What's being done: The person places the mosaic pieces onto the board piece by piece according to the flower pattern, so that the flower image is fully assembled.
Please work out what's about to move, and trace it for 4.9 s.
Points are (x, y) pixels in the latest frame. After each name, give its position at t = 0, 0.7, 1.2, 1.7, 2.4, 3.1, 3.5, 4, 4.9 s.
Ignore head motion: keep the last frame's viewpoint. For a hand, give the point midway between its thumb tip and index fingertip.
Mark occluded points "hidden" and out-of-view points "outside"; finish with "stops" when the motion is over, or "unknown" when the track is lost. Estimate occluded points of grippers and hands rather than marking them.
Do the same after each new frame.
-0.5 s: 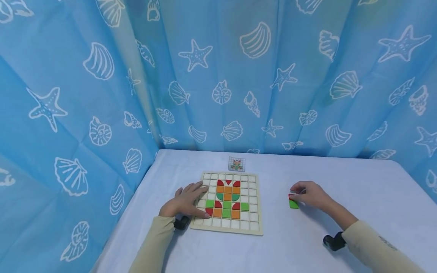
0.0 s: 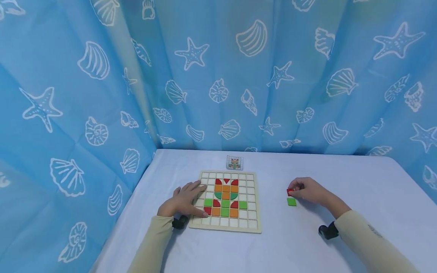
red quarter-circle mosaic tile: (290, 191) (289, 191) (287, 190) (291, 186) (260, 188) (244, 207) (243, 212) stops
right hand: (289, 190) (289, 190) (290, 190) (294, 186) (263, 184) (247, 203) (245, 207) (245, 211) (250, 203)

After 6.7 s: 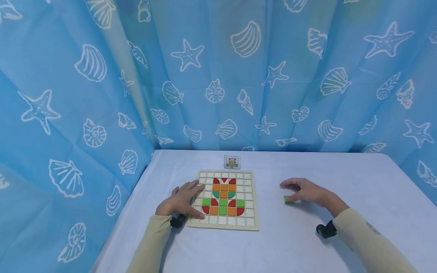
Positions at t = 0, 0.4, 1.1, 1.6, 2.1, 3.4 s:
green square mosaic tile: (288, 199) (288, 199) (286, 195) (259, 194) (226, 209) hidden
right hand: (282, 190) (284, 194) (284, 194) (259, 191) (229, 203) unknown

